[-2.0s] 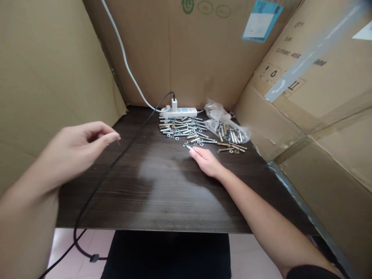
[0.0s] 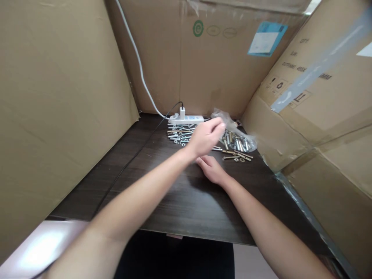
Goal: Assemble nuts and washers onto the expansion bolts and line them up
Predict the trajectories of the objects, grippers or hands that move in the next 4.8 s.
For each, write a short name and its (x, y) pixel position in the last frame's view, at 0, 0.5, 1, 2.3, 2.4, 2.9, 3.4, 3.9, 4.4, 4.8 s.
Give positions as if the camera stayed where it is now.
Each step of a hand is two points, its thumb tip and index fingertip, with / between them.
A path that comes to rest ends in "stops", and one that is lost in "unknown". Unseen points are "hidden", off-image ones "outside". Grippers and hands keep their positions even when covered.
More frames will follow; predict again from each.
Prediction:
silver expansion bolt with sleeve: hidden (195, 153) (196, 154) (202, 159) stops
left hand: (222, 127)/(216, 137) (192, 148)/(187, 155) (190, 157)/(194, 154) (194, 156)/(190, 162) (194, 156)/(190, 162) (194, 158)/(194, 161) (194, 155)/(194, 160) (194, 154)/(194, 158) (193, 155)/(195, 155) (195, 156)/(194, 159)
right hand: (196, 159)/(197, 166) (196, 158)/(198, 164) (197, 155)/(205, 165) (195, 160)/(197, 159) (195, 160)/(197, 160) (196, 159)/(199, 160) stops

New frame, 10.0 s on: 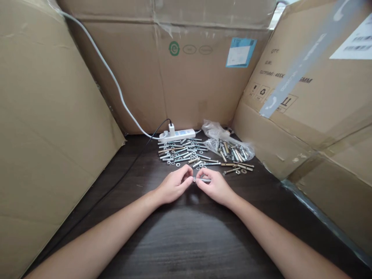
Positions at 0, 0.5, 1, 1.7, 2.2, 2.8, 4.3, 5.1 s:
silver expansion bolt with sleeve: (203, 180) (204, 180) (203, 179) (203, 178) (202, 179) (203, 180) (229, 149) hidden
right hand: (196, 182)/(198, 183) (197, 181)/(200, 183) (196, 182)/(199, 182) (197, 181)/(197, 182) (198, 182)/(198, 184) (198, 182)/(199, 184) (227, 153)/(228, 156) (233, 149)/(235, 155)

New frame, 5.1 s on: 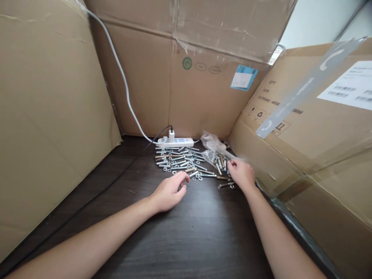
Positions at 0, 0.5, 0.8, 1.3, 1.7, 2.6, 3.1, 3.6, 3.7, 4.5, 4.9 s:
threaded steel bolt: (209, 176) (209, 176) (205, 176) (202, 178) (200, 182) (198, 185) (197, 182) (197, 179) (198, 180) (196, 180) (191, 185)
silver expansion sleeve: hidden (193, 175) (194, 174) (189, 180) (187, 181) (182, 185) (183, 182) (183, 180) (184, 180) (183, 177) (187, 184)
thin silver washer: hidden hidden (201, 178) (200, 181) (200, 185) (197, 193) stops
flat silver washer: hidden hidden hidden (194, 179) (194, 185) (193, 188) (192, 193) stops
left hand: (183, 186)/(188, 185) (175, 178)/(178, 178) (177, 189)/(194, 180) (180, 190)/(194, 183) (182, 187)/(186, 188) (179, 186)/(181, 186) (183, 186)/(185, 184) (184, 183)/(185, 182) (184, 183)/(186, 182) (186, 180)/(185, 179) (191, 189)/(190, 187)
right hand: (230, 163)/(231, 170) (214, 175)/(212, 176) (211, 178)/(209, 177) (208, 179)/(206, 179) (204, 183)/(203, 183) (201, 186)/(200, 187) (201, 185)/(199, 184) (203, 183)/(199, 182) (203, 183)/(199, 182) (201, 184)/(198, 183) (197, 191)/(192, 186)

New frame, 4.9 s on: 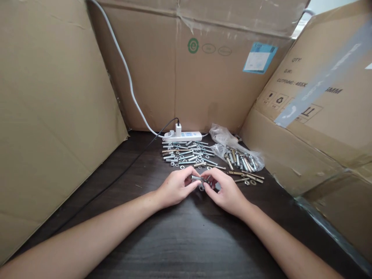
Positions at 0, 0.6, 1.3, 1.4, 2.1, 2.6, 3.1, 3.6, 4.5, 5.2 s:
threaded steel bolt: (201, 179) (196, 181) (201, 178) (202, 178) (203, 182) (192, 174) (191, 176) (194, 181) hidden (203, 191)
silver expansion sleeve: (196, 178) (193, 176) (202, 173) (202, 174) (203, 178) (192, 172) (191, 175) (194, 180) hidden (203, 191)
thin silver washer: (206, 188) (206, 188) (206, 188) (206, 188) (206, 188) (206, 188) (207, 190) (210, 189) (204, 180) (206, 179)
left hand: (200, 183)/(198, 181) (204, 186)/(197, 189) (203, 189)/(199, 183) (203, 188)/(199, 183) (199, 193)/(206, 169) (191, 184)/(197, 172) (190, 186)/(197, 174) (190, 190)/(199, 181) (195, 203)/(206, 199) (197, 201)/(210, 175)
right hand: (206, 186)/(201, 180) (199, 189)/(199, 183) (203, 188)/(200, 178) (203, 188)/(200, 177) (205, 187)/(200, 179) (213, 181)/(206, 178) (212, 192)/(207, 188) (213, 192)/(210, 189) (207, 181)/(204, 181) (205, 180)/(204, 183)

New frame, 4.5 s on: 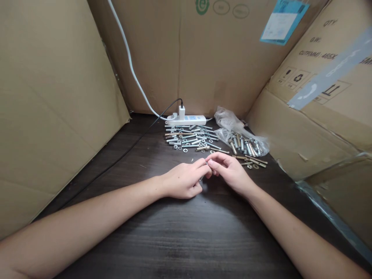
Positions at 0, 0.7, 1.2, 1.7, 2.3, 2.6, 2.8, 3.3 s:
threaded steel bolt: hidden (205, 172) (205, 172) (203, 161) (205, 163) (207, 168) stops
silver expansion sleeve: hidden (205, 172) (205, 173) (203, 162) (205, 163) (207, 169) stops
thin silver washer: (207, 160) (209, 159) (208, 161) (202, 151) (205, 153) (208, 158) stops
left hand: (196, 183)/(207, 179) (199, 180)/(213, 157) (202, 181)/(212, 159) (202, 172)/(205, 148) (203, 174)/(208, 150) (206, 183)/(211, 155) stops
right hand: (209, 162)/(207, 163) (208, 161)/(207, 164) (207, 161)/(205, 165) (207, 172)/(204, 169) (206, 171)/(202, 172) (214, 156)/(211, 159) (213, 156)/(209, 159) (214, 155)/(210, 156)

